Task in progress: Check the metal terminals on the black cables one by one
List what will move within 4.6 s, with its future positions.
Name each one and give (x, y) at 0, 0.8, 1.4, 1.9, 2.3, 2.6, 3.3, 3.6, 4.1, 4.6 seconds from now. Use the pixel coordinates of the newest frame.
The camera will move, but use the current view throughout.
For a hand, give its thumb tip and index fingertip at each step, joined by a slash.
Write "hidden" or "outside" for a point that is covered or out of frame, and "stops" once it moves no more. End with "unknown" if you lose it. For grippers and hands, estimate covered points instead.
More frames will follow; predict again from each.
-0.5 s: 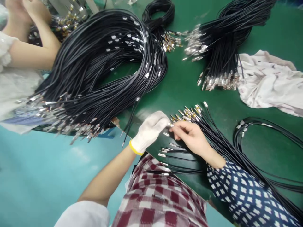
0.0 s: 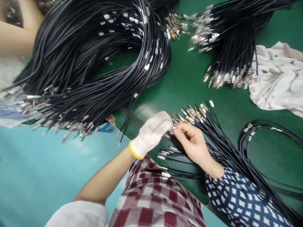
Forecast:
black cable with metal terminal: (173, 128) (167, 133) (164, 134) (164, 135) (165, 135) (163, 133) (165, 131) (166, 133) hidden hidden
small bunch of black cables: (181, 165) (181, 165) (181, 165) (181, 165) (181, 165) (181, 165) (181, 165) (181, 165) (188, 171) (201, 181)
left hand: (171, 121)/(171, 130) (176, 95)/(189, 109) (177, 93)/(199, 113) (181, 95)/(204, 110) (180, 96)/(199, 115) (178, 92)/(196, 111) (172, 90)/(192, 106) (145, 86)/(168, 98) (190, 190)/(186, 159) (189, 199)/(188, 186)
right hand: (173, 128)/(173, 138) (168, 135)/(168, 142) (166, 134)/(167, 142) (165, 133)/(166, 141) (165, 134)/(166, 141) (165, 134)/(165, 140) (167, 133)/(164, 137) (174, 141)/(169, 132) (193, 154)/(193, 148) (206, 142)/(202, 137)

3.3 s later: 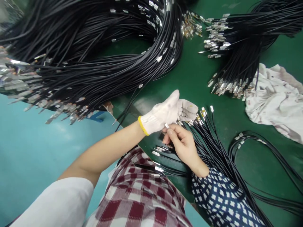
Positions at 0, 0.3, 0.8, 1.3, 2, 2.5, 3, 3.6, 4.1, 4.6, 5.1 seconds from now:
black cable with metal terminal: hidden hidden hidden hidden (168, 143) (168, 141) (169, 139) (170, 139) (176, 136) stops
small bunch of black cables: (174, 162) (174, 162) (179, 168) (190, 179) (178, 179) stops
left hand: (181, 87)/(198, 107) (156, 77)/(177, 94) (180, 188)/(180, 158) (178, 196)/(178, 183) (167, 136)/(164, 145) (166, 136)/(164, 145) (166, 136)/(164, 146) (168, 137)/(165, 146) (181, 133)/(183, 131) (177, 127)/(188, 146) (181, 128)/(184, 149)
right hand: (167, 129)/(163, 133) (172, 138)/(169, 128) (188, 153)/(188, 148) (203, 144)/(199, 138) (171, 148)/(170, 157) (170, 144)/(166, 152) (171, 142)/(167, 151) (171, 141)/(170, 153) (177, 141)/(172, 147) (178, 139)/(172, 145) (179, 138)/(174, 148)

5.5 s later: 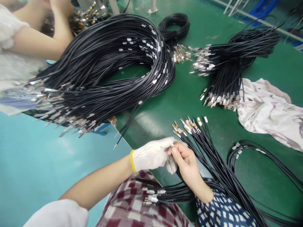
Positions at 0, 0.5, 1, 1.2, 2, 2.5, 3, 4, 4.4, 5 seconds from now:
black cable with metal terminal: (172, 145) (159, 145) (157, 144) (156, 144) (156, 144) (156, 145) (172, 163) stops
left hand: (175, 139)/(177, 157) (176, 107)/(195, 128) (179, 109)/(201, 124) (180, 109)/(202, 124) (182, 111)/(194, 125) (170, 106)/(187, 120) (156, 120)/(163, 125) (172, 140)/(173, 147) (171, 141)/(169, 147) (170, 139)/(168, 147)
right hand: (172, 146)/(169, 156) (162, 148)/(163, 158) (162, 147)/(163, 157) (162, 147)/(163, 158) (161, 146)/(162, 156) (163, 152)/(156, 149) (189, 149)/(191, 150) (179, 149)/(177, 150) (177, 148)/(176, 153) (176, 149)/(178, 157)

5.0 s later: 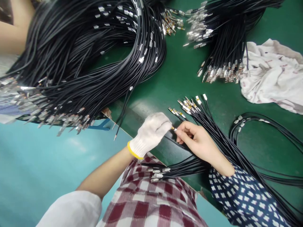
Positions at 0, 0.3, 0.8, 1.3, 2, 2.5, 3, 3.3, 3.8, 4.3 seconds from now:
left hand: (169, 121)/(167, 130) (168, 122)/(167, 129) (168, 122)/(167, 131) (174, 123)/(166, 134) (179, 124)/(165, 140) (183, 123)/(168, 138) (177, 120)/(169, 135) (177, 120)/(171, 137) (177, 121)/(169, 137) (182, 123)/(168, 137)
right hand: (176, 130)/(178, 138) (175, 129)/(175, 133) (172, 129)/(173, 134) (175, 129)/(174, 133) (174, 131)/(177, 141) (175, 130)/(178, 143) (175, 130)/(176, 139) (177, 130)/(176, 139) stops

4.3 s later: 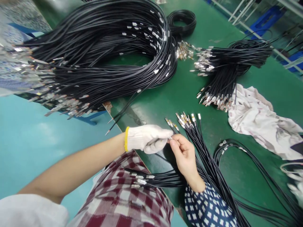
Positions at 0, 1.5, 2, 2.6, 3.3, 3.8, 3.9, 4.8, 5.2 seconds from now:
black cable with metal terminal: (162, 158) (162, 158) (162, 158) (166, 164) (146, 164) stops
black cable with metal terminal: (169, 138) (171, 137) (174, 135) (169, 135) (157, 142) stops
black cable with metal terminal: hidden hidden hidden hidden (166, 141) (161, 134) (160, 133) (163, 134) (164, 134)
left hand: (178, 133)/(162, 143) (179, 132)/(156, 145) (175, 122)/(160, 143) (159, 163)/(159, 162) (158, 128)/(158, 136) (156, 127)/(156, 135) (157, 127)/(156, 135) (159, 128)/(159, 136) (160, 128)/(160, 136)
right hand: (170, 139)/(169, 145) (171, 137)/(171, 147) (176, 140)/(170, 138) (172, 140)/(172, 139) (168, 144)/(169, 144) (161, 134)/(160, 139) (161, 134)/(159, 141) (165, 136)/(162, 143) (166, 134)/(163, 142)

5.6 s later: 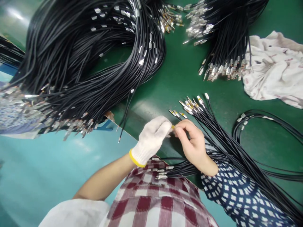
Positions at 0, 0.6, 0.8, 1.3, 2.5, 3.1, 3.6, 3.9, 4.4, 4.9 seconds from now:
black cable with metal terminal: (173, 127) (174, 128) (175, 127) (174, 128) (174, 135) (172, 131) (172, 132) (174, 128) stops
left hand: (167, 123)/(168, 132) (167, 124)/(167, 133) (168, 123)/(168, 132) (168, 126)/(165, 134) (170, 132)/(173, 131) (167, 125)/(166, 133) (170, 128)/(167, 136) (175, 120)/(177, 120) (177, 119)/(188, 123) (177, 119)/(185, 126)
right hand: (177, 127)/(175, 134) (177, 127)/(176, 134) (179, 124)/(178, 132) (179, 127)/(177, 134) (174, 136)/(175, 143) (175, 133)/(174, 139) (171, 133)/(173, 142) (175, 130)/(174, 136) (174, 128)/(173, 134) (174, 126)/(173, 134)

